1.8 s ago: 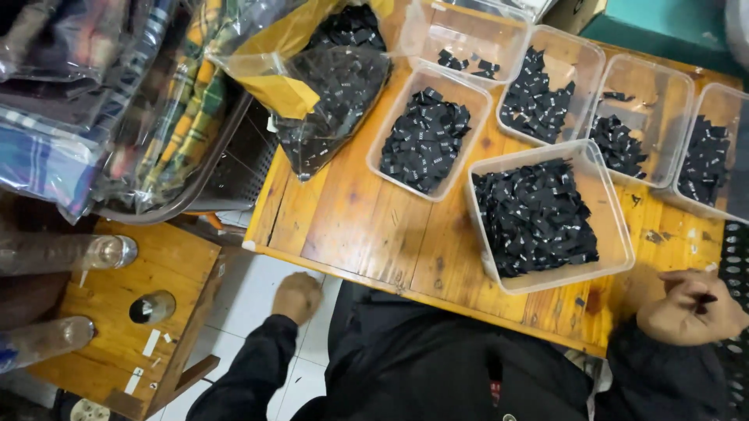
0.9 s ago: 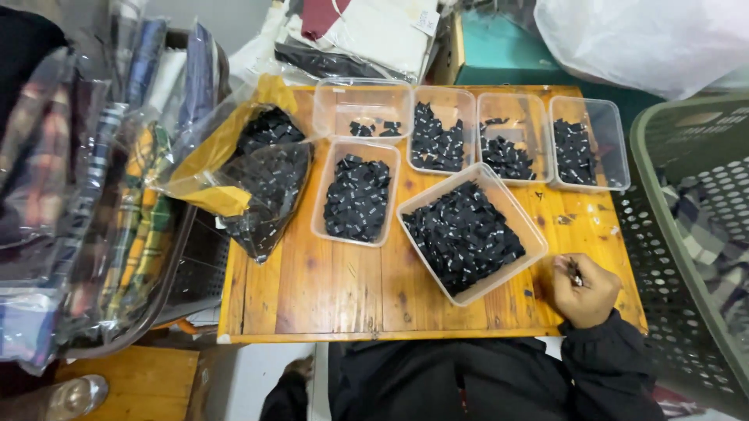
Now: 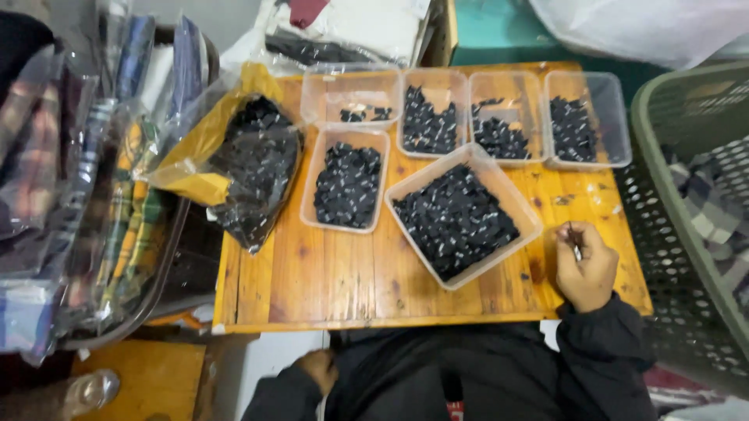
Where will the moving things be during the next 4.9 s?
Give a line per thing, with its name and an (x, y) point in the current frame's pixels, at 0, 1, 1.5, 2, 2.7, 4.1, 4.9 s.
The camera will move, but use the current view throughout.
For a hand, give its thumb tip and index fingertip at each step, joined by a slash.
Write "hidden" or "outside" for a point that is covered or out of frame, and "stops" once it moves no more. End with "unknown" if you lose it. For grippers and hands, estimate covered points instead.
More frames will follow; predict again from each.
large clear plastic tub of black labels: (462, 218) (477, 277) (487, 280) stops
thread snips with black blades: (576, 246) (568, 278) (571, 279) (572, 277) (577, 290) (533, 288) (519, 274)
left hand: (335, 369)/(333, 369) (444, 275)/(455, 264) (466, 273)/(467, 277) (489, 280)/(500, 268) (478, 271)/(497, 250) (508, 258)/(507, 250) (507, 254)/(506, 246)
right hand: (566, 235)/(563, 232) (558, 274)/(538, 288) (557, 271)/(543, 287) (553, 270)/(544, 287) (528, 289)/(532, 266) (538, 271)/(508, 287) (525, 262)/(511, 292)

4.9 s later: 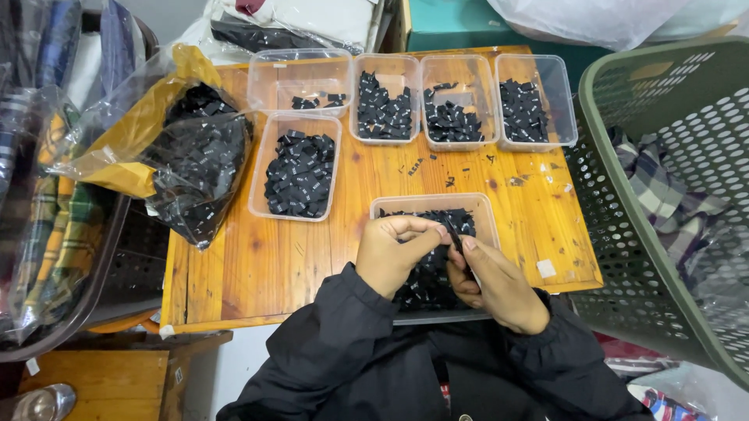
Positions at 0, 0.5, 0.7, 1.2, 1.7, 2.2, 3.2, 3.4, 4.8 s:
thread snips with black blades: (462, 249) (457, 244) (457, 243) (457, 243) (483, 241) (486, 241) (488, 239) (487, 239) (466, 239)
small black fabric label: (448, 234) (446, 233) (446, 232) (447, 234) (447, 231) (462, 242) (458, 244) (458, 244) (456, 228)
left hand: (448, 228)/(448, 221) (447, 228)/(447, 221) (447, 230)/(448, 221) (448, 232)/(448, 225) (445, 230)/(444, 223) (461, 246)/(462, 234) (458, 243)/(454, 239) (459, 242)/(454, 237) (453, 228)/(454, 220)
right hand: (467, 237)/(455, 267) (466, 239)/(459, 271) (467, 238)/(459, 272) (467, 237)/(457, 271) (456, 249)/(453, 241) (453, 255)/(455, 253) (464, 247)/(457, 248) (467, 243)/(458, 248) (477, 233)/(462, 264)

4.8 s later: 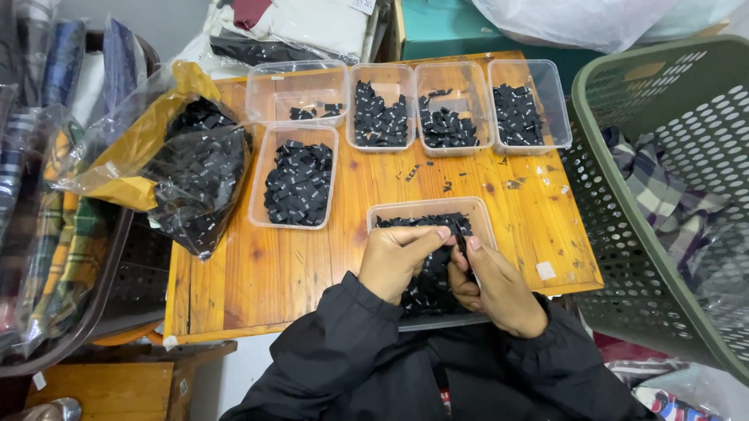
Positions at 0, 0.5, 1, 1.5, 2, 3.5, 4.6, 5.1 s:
thread snips with black blades: (462, 243) (462, 244) (484, 237) (491, 238) (566, 211) (457, 237) (477, 206) (475, 207)
small black fabric label: (451, 233) (448, 234) (454, 242) (455, 243) (518, 211) hidden hidden hidden
left hand: (448, 233)/(448, 225) (448, 231)/(450, 228) (443, 240)/(451, 231) (444, 237)/(447, 231) (442, 240)/(451, 240) (416, 228)/(422, 193) (428, 233)/(440, 231) (436, 224)/(438, 226)
right hand: (473, 237)/(459, 268) (471, 235)/(457, 267) (463, 247)/(459, 236) (469, 245)/(462, 244) (534, 215)/(532, 211) (427, 240)/(422, 226) (453, 218)/(460, 227) (450, 220)/(451, 225)

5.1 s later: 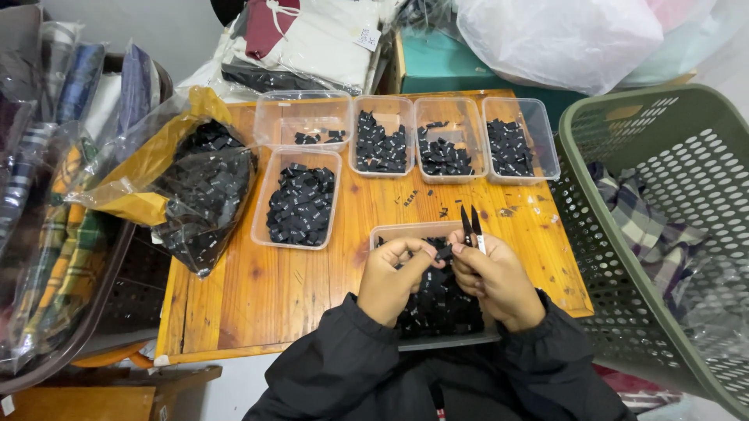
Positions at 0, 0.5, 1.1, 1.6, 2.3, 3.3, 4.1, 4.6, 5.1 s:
thread snips with black blades: (474, 233) (466, 264) (468, 250) (482, 248) (462, 265) (462, 275) (431, 286) (473, 244) (475, 240)
left hand: (437, 247)/(439, 249) (374, 226)/(428, 223) (424, 246)/(441, 237) (404, 233)/(435, 238) (416, 253)/(439, 235) (401, 235)/(439, 230) (354, 233)/(397, 211) (448, 264)/(439, 240) (432, 252)/(433, 246)
right hand: (450, 245)/(451, 249) (425, 282)/(430, 268) (434, 259)/(433, 255) (456, 264)/(451, 261) (436, 272)/(433, 269) (422, 287)/(427, 267) (421, 305)/(417, 284) (435, 253)/(439, 250) (454, 237)/(446, 254)

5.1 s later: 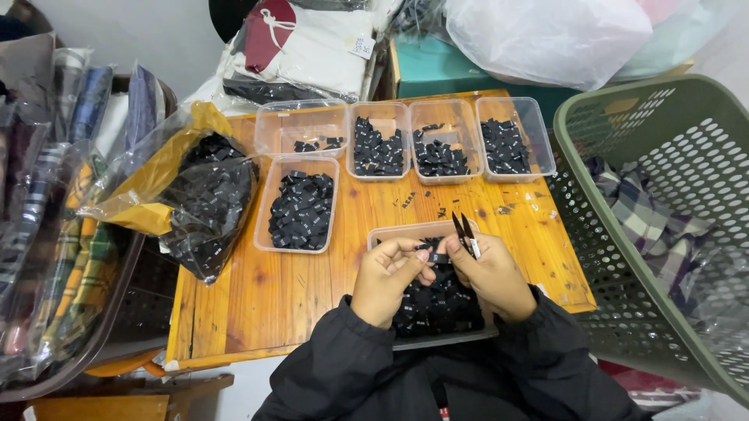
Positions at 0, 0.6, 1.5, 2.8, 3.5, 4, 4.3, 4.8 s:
left hand: (426, 251)/(427, 246) (409, 247)/(426, 263) (435, 259)/(434, 258) (436, 258)/(434, 257) (437, 259)/(435, 256) (437, 259)/(436, 257) (433, 259)/(434, 257) (419, 255)/(418, 228)
right hand: (446, 236)/(440, 254) (446, 252)/(445, 247) (441, 249)/(436, 251) (442, 250)/(438, 252) stops

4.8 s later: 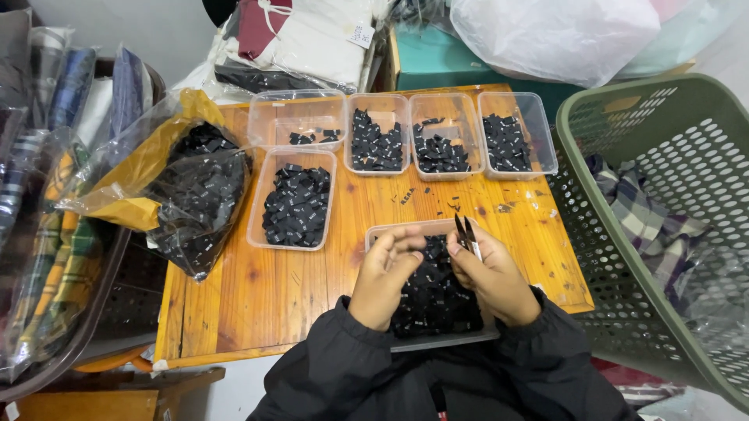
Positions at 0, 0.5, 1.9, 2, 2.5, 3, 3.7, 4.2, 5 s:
thread snips with black blades: (469, 241) (446, 263) (465, 241) (465, 239) (472, 245) (473, 242) (482, 242) (474, 249) (474, 248)
small black fabric label: hidden hidden (431, 246) (431, 245) (433, 253) (442, 254) (441, 258) (437, 264) (441, 265)
left hand: (420, 255)/(419, 227) (370, 235)/(395, 214) (419, 252)/(423, 239) (418, 249)/(423, 238) (416, 249)/(418, 246) (429, 258)/(435, 265) (440, 265)/(438, 260) stops
right hand: (449, 246)/(444, 250) (425, 271)/(420, 262) (448, 240)/(455, 264) (453, 238)/(456, 265) (444, 252)/(444, 262) (449, 250)/(448, 262) (446, 254)/(442, 243) (435, 265)/(438, 251) (434, 259)/(434, 252)

